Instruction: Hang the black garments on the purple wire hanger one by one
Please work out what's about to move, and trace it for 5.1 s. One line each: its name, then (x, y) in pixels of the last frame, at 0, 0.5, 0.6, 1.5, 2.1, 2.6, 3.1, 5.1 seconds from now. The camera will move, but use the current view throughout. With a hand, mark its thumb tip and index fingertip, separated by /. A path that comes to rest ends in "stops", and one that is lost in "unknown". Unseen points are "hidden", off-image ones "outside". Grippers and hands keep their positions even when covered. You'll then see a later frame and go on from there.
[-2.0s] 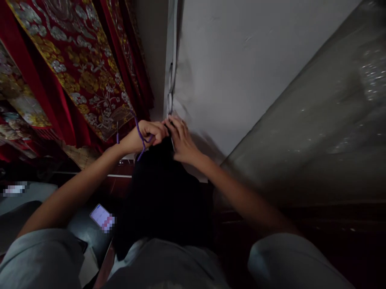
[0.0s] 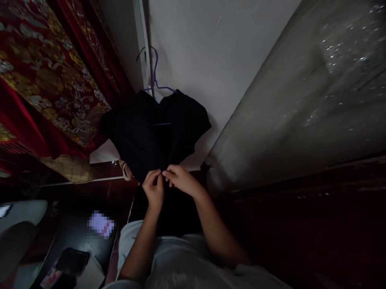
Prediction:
purple wire hanger: (156, 102) (156, 102) (156, 102) (156, 102) (156, 102) (156, 102) (156, 102) (165, 96)
black garment with tag: (157, 140) (159, 140) (158, 139) (156, 135) (161, 176) (161, 151) (169, 153) (178, 132)
left hand: (161, 173)/(163, 171) (170, 172)/(170, 175) (175, 167)/(174, 168) (110, 131)/(120, 135) (155, 149)/(157, 142) unknown
right hand: (162, 171)/(166, 176) (161, 106)/(165, 114) (158, 91)/(161, 102) (162, 150)/(165, 156) (155, 159)/(151, 152) (165, 109)/(165, 113) (191, 113)/(199, 117) unknown

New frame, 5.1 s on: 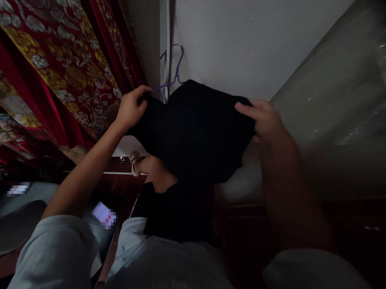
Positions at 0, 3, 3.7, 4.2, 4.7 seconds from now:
purple wire hanger: (181, 98) (171, 104) (165, 102) stops
black garment with tag: (190, 135) (178, 137) (162, 139) (172, 137) (171, 135)
left hand: (150, 100)/(153, 94) (149, 174)/(144, 167) (154, 176)/(152, 163) (171, 184)/(172, 184) (170, 181)/(171, 182)

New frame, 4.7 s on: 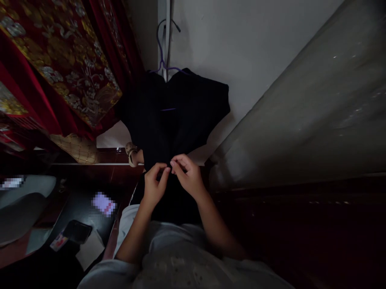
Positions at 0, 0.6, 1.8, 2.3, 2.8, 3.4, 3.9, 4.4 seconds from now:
black garment with tag: (169, 122) (158, 126) (158, 126) (178, 151) (179, 167) (193, 160) (174, 144) (166, 130)
left hand: (169, 169)/(170, 169) (174, 173)/(175, 176) (106, 114)/(123, 121) (146, 125)/(149, 132) (186, 139)/(203, 135) (172, 168)/(163, 178) (145, 154)/(143, 160) (121, 110)/(126, 109)
right hand: (171, 162)/(171, 163) (175, 79)/(175, 82) (166, 134)/(168, 136) (181, 159)/(184, 160) (176, 161)/(174, 153) (201, 132)/(200, 133) (181, 108)/(180, 107) (185, 108)/(193, 105)

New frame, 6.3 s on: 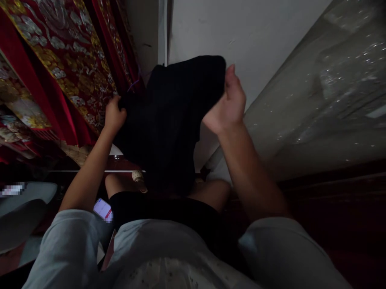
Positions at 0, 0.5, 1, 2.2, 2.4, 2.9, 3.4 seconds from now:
purple wire hanger: (158, 95) (138, 143) (175, 117) (173, 109) stops
black garment with tag: (169, 120) (141, 160) (163, 145) (152, 139) (167, 138) (170, 133) (168, 133)
left hand: (125, 106)/(125, 100) (168, 119)/(169, 128) (130, 137)/(145, 140) unknown
right hand: (223, 67)/(193, 74) (174, 148)/(172, 120) (199, 135)/(208, 117) (169, 166)/(172, 170) (169, 176)/(169, 174) (174, 167)/(171, 162) (176, 157)/(172, 157)

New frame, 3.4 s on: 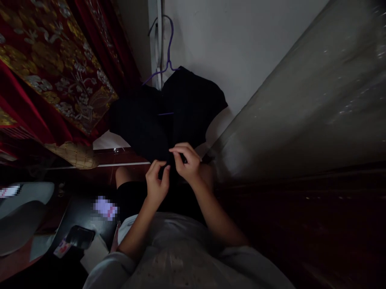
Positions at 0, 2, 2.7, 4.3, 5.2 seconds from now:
black garment with tag: (165, 120) (133, 141) (162, 141) (159, 137) (181, 154)
right hand: (176, 149)/(172, 150) (185, 92)/(194, 96) (174, 108)/(185, 111) (165, 156)/(174, 160) (177, 137)/(180, 135)

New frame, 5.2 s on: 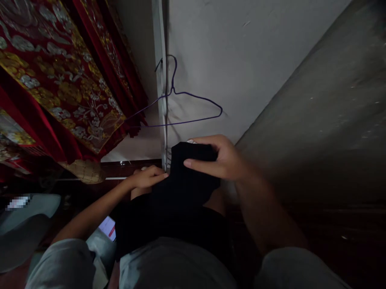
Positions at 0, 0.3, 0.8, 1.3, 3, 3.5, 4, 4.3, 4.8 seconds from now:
purple wire hanger: (173, 106) (173, 106) (173, 106) (187, 108) hidden (131, 140) (129, 155) (158, 90) hidden
black garment with tag: (187, 177) (179, 169) (171, 158) (170, 148) (181, 139) (150, 185) (151, 181) (161, 130) (184, 154)
left hand: (171, 178)/(163, 181) (171, 166)/(162, 174) (159, 168)/(153, 175) (132, 131)/(136, 134) (153, 100)/(154, 76) (139, 125)/(148, 123) (122, 129)/(120, 135) (147, 143)/(150, 122) (175, 168)/(172, 171)
right hand: (181, 163)/(185, 161) (174, 151)/(177, 150) (177, 120)/(178, 122) (195, 126)/(200, 127) unknown

